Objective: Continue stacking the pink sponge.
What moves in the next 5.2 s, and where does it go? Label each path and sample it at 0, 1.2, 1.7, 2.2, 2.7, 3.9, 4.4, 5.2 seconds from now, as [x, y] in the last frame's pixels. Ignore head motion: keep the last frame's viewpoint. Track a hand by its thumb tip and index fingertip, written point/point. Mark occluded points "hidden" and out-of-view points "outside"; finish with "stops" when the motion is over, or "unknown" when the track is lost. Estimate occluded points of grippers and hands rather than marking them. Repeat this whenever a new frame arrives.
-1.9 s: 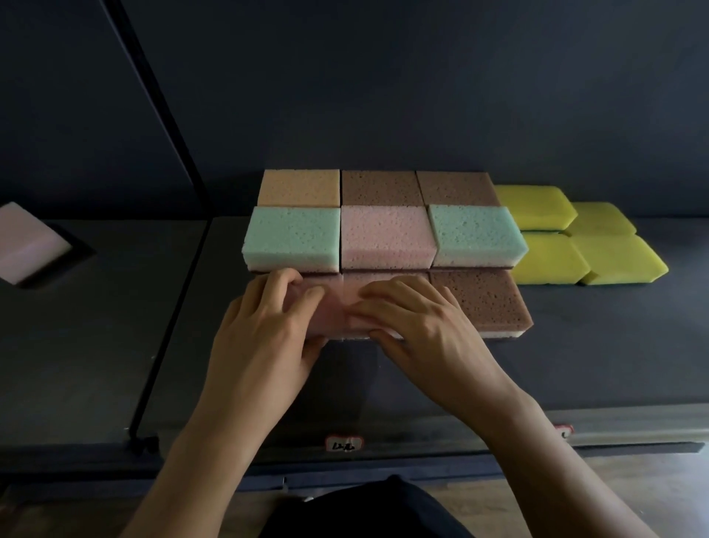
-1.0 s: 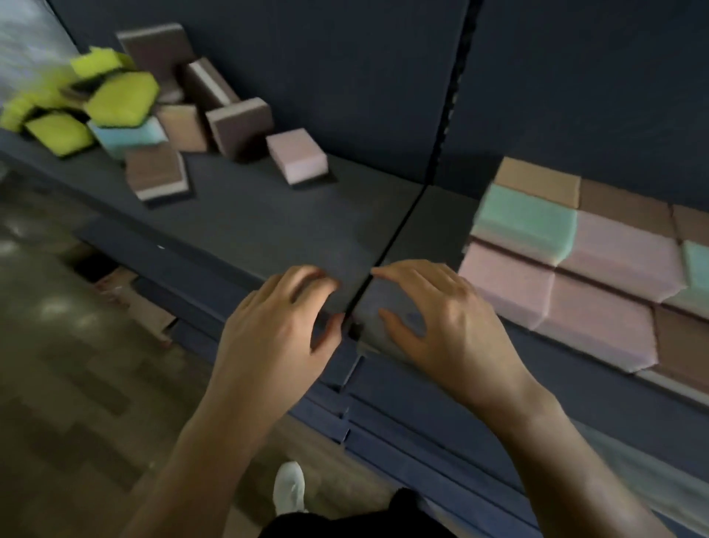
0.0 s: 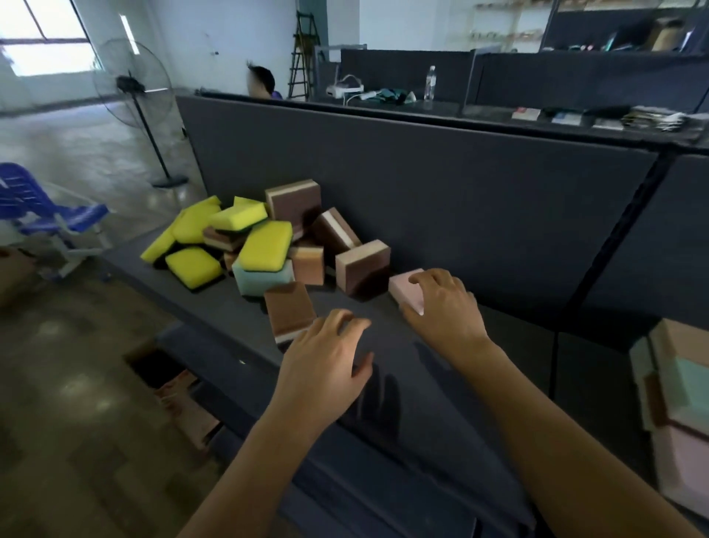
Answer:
pink sponge: [409, 288] [418, 306] [430, 321] [510, 342] outside outside outside outside
pink sponge: [363, 268] [377, 262] [392, 295] [447, 308] outside outside outside outside
left hand: [373, 350]/[368, 316] [365, 278]/[367, 264] [384, 308]/[383, 280] [433, 326]/[435, 298] [705, 464]/[707, 409] outside outside outside
right hand: [404, 303]/[414, 276] [399, 318]/[425, 278] [410, 338]/[434, 292] [486, 364]/[527, 305] outside outside outside outside

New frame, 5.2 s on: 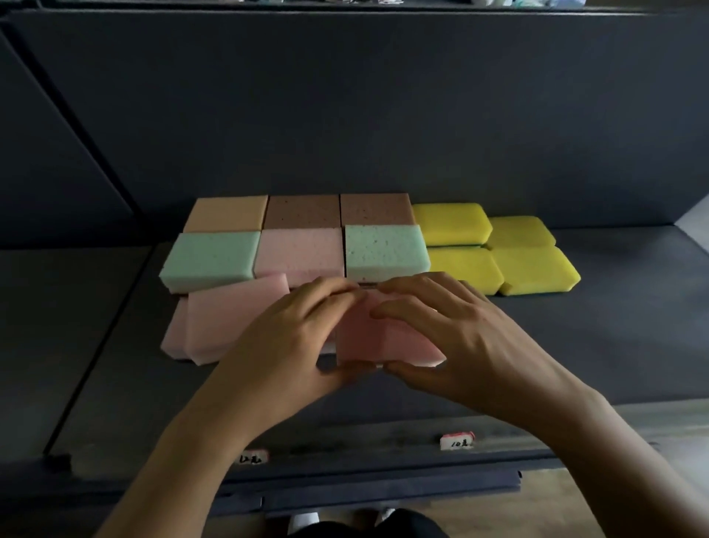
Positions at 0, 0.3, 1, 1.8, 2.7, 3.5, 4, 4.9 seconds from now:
pink sponge: [383, 331] [386, 321] [384, 304] [386, 300] [385, 300] [358, 303] [358, 303] [378, 299]
pink sponge: [235, 316] [235, 316] [258, 318] [266, 315] [267, 317] [255, 309] [256, 311] [304, 301]
left hand: [373, 370]/[366, 290] [365, 355]/[363, 277] [321, 279]/[326, 259] [322, 282]/[327, 259] [324, 284]/[327, 260] [252, 319]/[255, 283] [261, 346]/[255, 299] [308, 338]/[309, 287]
right hand: [386, 364]/[374, 303] [390, 355]/[376, 295] [388, 331]/[379, 286] [386, 331]/[378, 284] [385, 330]/[376, 288] [316, 314]/[303, 276] [305, 326]/[304, 283] [369, 330]/[366, 276]

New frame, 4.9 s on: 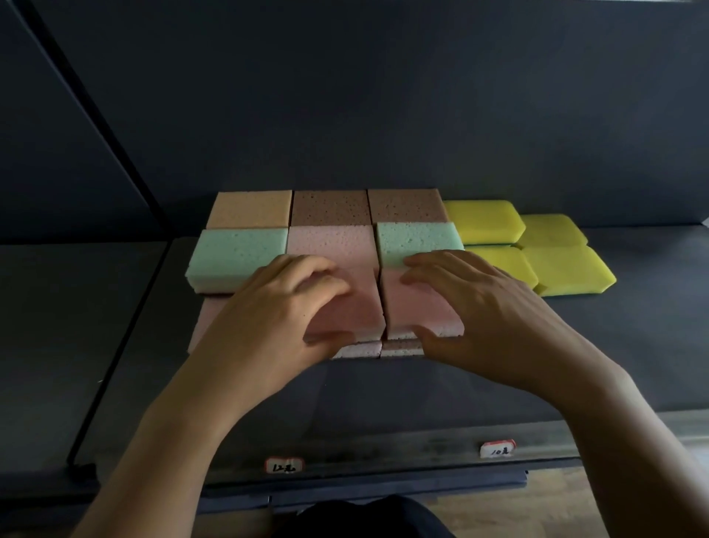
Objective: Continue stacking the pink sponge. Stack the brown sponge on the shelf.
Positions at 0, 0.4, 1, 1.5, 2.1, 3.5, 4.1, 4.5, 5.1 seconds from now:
pink sponge: [420, 303] [422, 302] [423, 303] [421, 302] [416, 300] [438, 296] stops
left hand: [347, 344]/[345, 289] [355, 343]/[354, 289] [356, 347]/[356, 290] [349, 350]/[356, 300] [338, 349]/[365, 290] [295, 372]/[276, 293] outside outside outside
right hand: [410, 335]/[404, 277] [411, 332]/[404, 279] [414, 337]/[407, 277] [412, 336]/[404, 277] [417, 341]/[408, 276] [365, 357]/[360, 284] [16, 454]/outside outside outside

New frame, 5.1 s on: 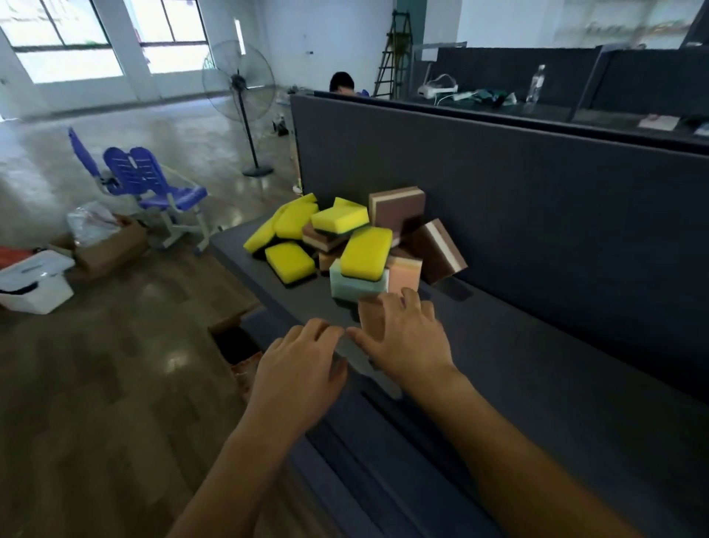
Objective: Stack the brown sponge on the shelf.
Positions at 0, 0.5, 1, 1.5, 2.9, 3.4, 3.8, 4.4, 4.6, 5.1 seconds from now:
brown sponge: [377, 315] [430, 304] [476, 311] [702, 451] outside outside outside outside stops
yellow sponge: [367, 252] [368, 251] [401, 264] [581, 371] [614, 472] stops
left hand: [344, 362]/[342, 334] [379, 283]/[363, 248] [402, 278]/[404, 261] [585, 400]/[596, 371] outside outside outside outside outside outside
right hand: [349, 328]/[381, 302] [418, 321]/[437, 287] [458, 325]/[483, 293] [667, 472]/outside outside outside outside outside outside outside

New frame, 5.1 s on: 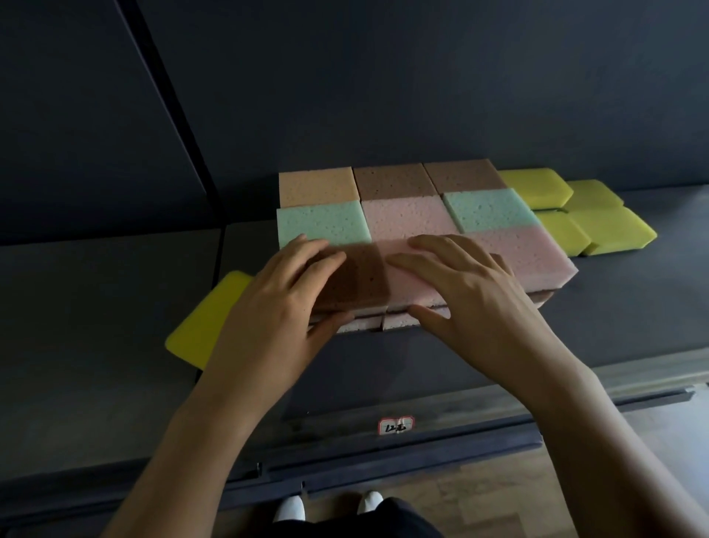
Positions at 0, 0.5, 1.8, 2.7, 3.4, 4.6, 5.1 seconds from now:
yellow sponge: [209, 322] [209, 322] [209, 322] [232, 332] [419, 408] [656, 286] [630, 246]
left hand: [345, 313]/[337, 256] [352, 309]/[349, 258] [360, 321]/[356, 258] [189, 402]/[178, 349] [396, 523]/[417, 443] outside [690, 267]/[678, 202]
right hand: [412, 312]/[396, 255] [412, 312]/[396, 255] [399, 320]/[397, 253] [247, 401]/[236, 354] [496, 504]/[513, 440] outside/[708, 243] [690, 260]/[666, 214]

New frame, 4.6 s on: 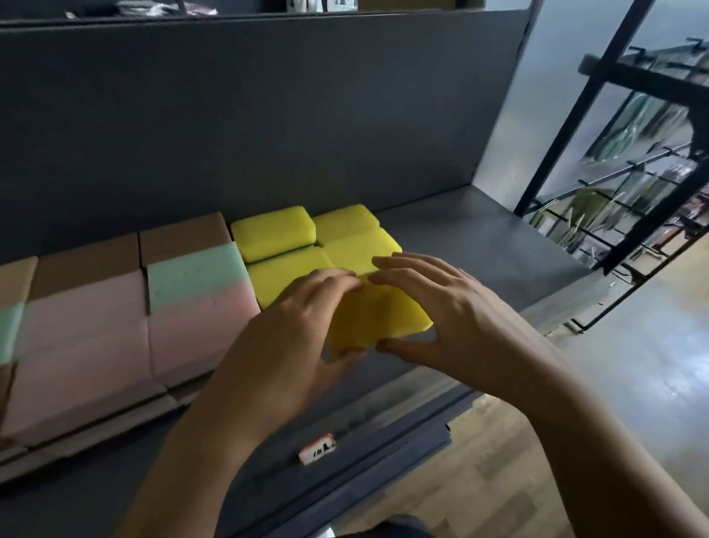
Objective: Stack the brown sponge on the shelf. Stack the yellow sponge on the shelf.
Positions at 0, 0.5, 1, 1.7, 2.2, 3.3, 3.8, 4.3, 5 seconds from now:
yellow sponge: [374, 313] [376, 258] [365, 216] [340, 214] [336, 215] [345, 215] [345, 215] hidden hidden
left hand: [374, 356]/[367, 284] [379, 294]/[359, 233] [338, 259]/[316, 225] [320, 266]/[302, 232] [324, 273]/[303, 237] [345, 305]/[325, 277] [256, 480]/[229, 453] unknown
right hand: [375, 347]/[369, 274] [383, 285]/[359, 244] [375, 236]/[356, 205] [350, 232]/[337, 209] [344, 239]/[326, 211] [359, 273]/[346, 252] [278, 417]/[247, 406] unknown

